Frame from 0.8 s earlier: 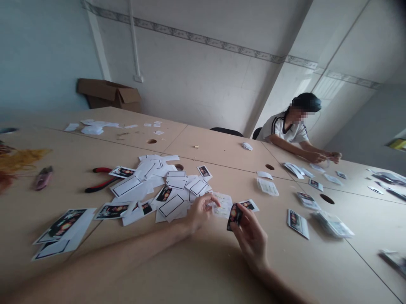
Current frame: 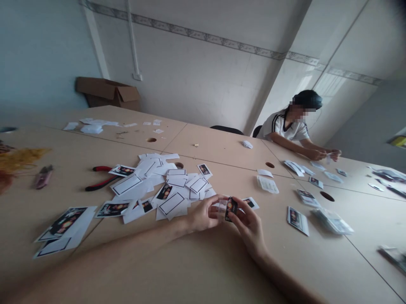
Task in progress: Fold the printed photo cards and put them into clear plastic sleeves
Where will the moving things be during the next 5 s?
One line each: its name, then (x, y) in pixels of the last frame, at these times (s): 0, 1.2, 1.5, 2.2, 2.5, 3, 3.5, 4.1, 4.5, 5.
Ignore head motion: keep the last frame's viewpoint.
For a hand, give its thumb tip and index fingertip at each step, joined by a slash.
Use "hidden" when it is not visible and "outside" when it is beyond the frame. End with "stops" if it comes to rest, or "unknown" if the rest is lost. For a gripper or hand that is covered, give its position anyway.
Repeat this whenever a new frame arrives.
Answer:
right hand: (232, 215)/(233, 199) (234, 212)/(238, 195) (232, 214)/(236, 197) (228, 218)/(229, 205) stops

